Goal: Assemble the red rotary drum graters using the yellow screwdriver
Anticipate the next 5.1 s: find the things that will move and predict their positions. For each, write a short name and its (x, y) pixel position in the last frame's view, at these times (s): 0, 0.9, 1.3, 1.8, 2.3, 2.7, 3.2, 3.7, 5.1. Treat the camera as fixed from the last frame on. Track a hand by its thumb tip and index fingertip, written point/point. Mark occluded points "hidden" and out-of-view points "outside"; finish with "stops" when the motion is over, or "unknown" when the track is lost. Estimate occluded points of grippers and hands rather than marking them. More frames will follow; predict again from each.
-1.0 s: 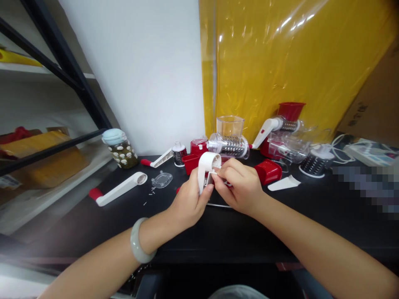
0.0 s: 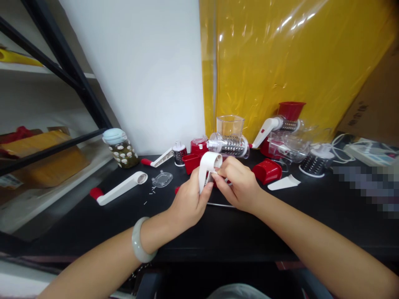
white crank handle with red knob: (206, 170) (206, 181) (207, 181) (207, 180) (209, 172) (213, 169) (216, 169) (211, 170) (210, 174)
left hand: (210, 184)/(209, 176) (206, 178)/(212, 178) (208, 180)/(211, 183) (213, 185)/(213, 181) (215, 191)/(214, 178) (215, 191)/(213, 196) (215, 189)/(213, 201) (212, 189)/(213, 194) (214, 183)/(209, 198)
right hand: (216, 177)/(216, 182) (211, 173)/(212, 153) (211, 174)/(213, 154) (212, 175)/(214, 155) (220, 167)/(223, 147) (211, 182)/(215, 152) (207, 179)/(215, 162) (210, 173)/(211, 164) (206, 180)/(211, 164)

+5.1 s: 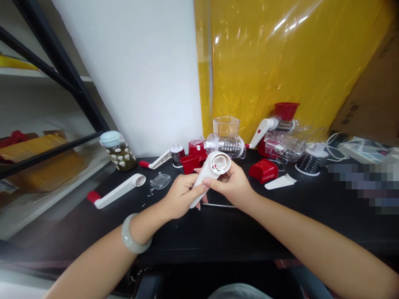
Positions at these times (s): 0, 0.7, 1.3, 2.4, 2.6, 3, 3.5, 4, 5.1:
white crank handle with red knob: (207, 175) (191, 160) (167, 154) (191, 183) (193, 190) (195, 194) (196, 192) (195, 193) (197, 182)
small metal screw: hidden hidden hidden (209, 181) (205, 188) (204, 193) (205, 191) (205, 189) (211, 179)
left hand: (210, 184)/(206, 198) (199, 177)/(196, 175) (172, 161)/(169, 164) (191, 192)/(191, 190) (193, 198)/(194, 195) (195, 201)/(196, 200) (196, 197)/(197, 195) (196, 196)/(195, 197) (199, 191)/(195, 188)

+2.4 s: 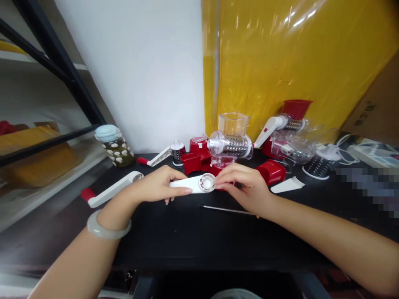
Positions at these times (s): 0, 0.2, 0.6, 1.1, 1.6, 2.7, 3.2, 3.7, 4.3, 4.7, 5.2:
white crank handle with red knob: (192, 185) (194, 193) (196, 198) (198, 196) (197, 197) (200, 184) (202, 177) (205, 178) (200, 182) (200, 189) (198, 190)
small metal screw: (214, 184) (209, 192) (208, 198) (209, 195) (208, 193) (216, 183) (219, 173) (220, 167) (217, 177) (217, 185) (213, 192)
left hand: (192, 195)/(192, 192) (195, 202)/(196, 198) (196, 205)/(197, 203) (198, 201)/(199, 198) (198, 200)/(196, 200) (202, 194)/(196, 190) (204, 189)/(193, 186) (208, 189)/(195, 188) (199, 190)/(190, 190) (197, 198)/(191, 194) (209, 197)/(212, 194)
right hand: (219, 186)/(215, 187) (214, 193)/(211, 194) (210, 201)/(210, 201) (211, 196)/(213, 199) (210, 195)/(213, 198) (225, 186)/(220, 186) (226, 182)/(221, 173) (228, 185)/(221, 172) (227, 185)/(216, 181) (224, 187)/(218, 189) (215, 194)/(219, 192)

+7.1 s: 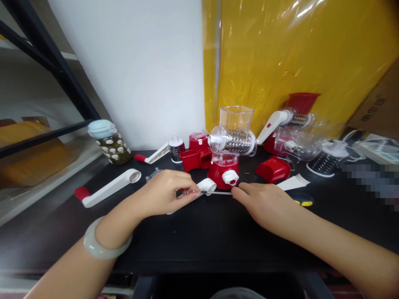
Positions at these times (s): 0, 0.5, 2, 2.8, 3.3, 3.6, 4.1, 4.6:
white crank handle with red knob: (199, 189) (199, 189) (199, 189) (199, 189) (199, 189) (199, 189) (199, 190) (191, 188)
yellow and black screwdriver: (249, 196) (250, 196) (252, 196) (254, 197) (254, 198) (254, 198) (261, 194) (266, 188)
small metal screw: (202, 194) (202, 194) (204, 192) (204, 192) (203, 192) (204, 193) (208, 187) (205, 188)
left hand: (197, 194)/(197, 197) (197, 195)/(199, 197) (199, 194)/(201, 194) (199, 195)/(202, 194) (199, 195)/(203, 194) (200, 196)/(202, 192) (195, 200)/(198, 183) (187, 186)/(191, 187)
right hand: (249, 197)/(239, 200) (248, 196)/(237, 199) (252, 198)/(238, 197) (251, 200)/(238, 199) (252, 201)/(238, 201) (252, 201)/(239, 201) (256, 196)/(244, 198) (249, 191)/(237, 188)

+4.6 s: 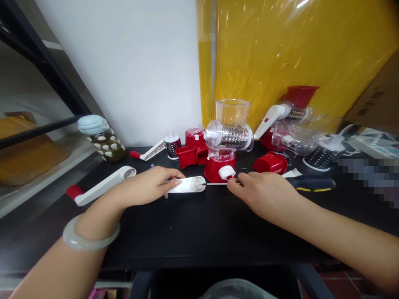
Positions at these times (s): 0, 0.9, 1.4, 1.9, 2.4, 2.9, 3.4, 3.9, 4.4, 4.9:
white crank handle with red knob: (185, 185) (184, 187) (183, 187) (184, 186) (183, 186) (183, 186) (183, 185) (183, 186) (181, 187) (173, 193)
yellow and black screwdriver: (262, 184) (276, 173) (277, 173) (277, 173) (279, 174) (279, 176) (281, 178) (284, 175) (286, 170) (289, 157)
small metal screw: (201, 184) (197, 189) (197, 190) (198, 189) (197, 188) (197, 187) (198, 188) (197, 184) (197, 181) (190, 186)
left hand: (182, 183)/(186, 183) (181, 184)/(187, 183) (181, 184)/(186, 183) (180, 183)/(186, 182) (180, 184)/(186, 181) (180, 183)/(186, 181) (179, 183)/(185, 181) (180, 184)/(185, 182) (180, 190)/(182, 186) (171, 205)/(182, 190)
right hand: (245, 186)/(233, 184) (227, 186)/(223, 186) (227, 186)/(224, 187) (228, 185)/(224, 186) (226, 186)/(224, 187) (224, 189)/(223, 190) (223, 191)/(223, 190) (226, 186)/(225, 188) (232, 179)/(228, 181) (236, 179)/(229, 180)

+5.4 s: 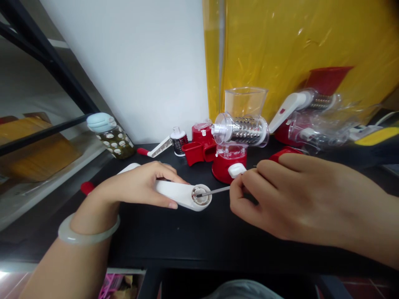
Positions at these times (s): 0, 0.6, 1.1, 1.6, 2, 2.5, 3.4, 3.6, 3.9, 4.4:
white crank handle with red knob: (179, 194) (179, 194) (179, 194) (179, 192) (180, 189) (189, 184) (196, 187) (202, 192) (204, 196) (204, 196)
yellow and black screwdriver: (324, 160) (326, 160) (325, 160) (326, 161) (350, 152) (277, 208) (227, 213) stops
small metal screw: (196, 196) (195, 197) (196, 198) (197, 196) (197, 182) (209, 211) hidden hidden hidden hidden
left hand: (176, 208)/(188, 192) (176, 208)/(189, 192) (176, 208)/(188, 192) (177, 206)/(189, 190) (180, 204)/(191, 184) (187, 191)/(187, 184) (197, 197)/(190, 190) (200, 203)/(194, 196) (201, 207)/(196, 199) (201, 206)/(196, 199)
right hand: (251, 191)/(242, 190) (250, 191)/(240, 192) (246, 195)/(240, 193) (248, 192)/(241, 191) (270, 180)/(252, 182) (268, 211)/(257, 215) (226, 205)/(226, 201) (226, 208)/(223, 204) stops

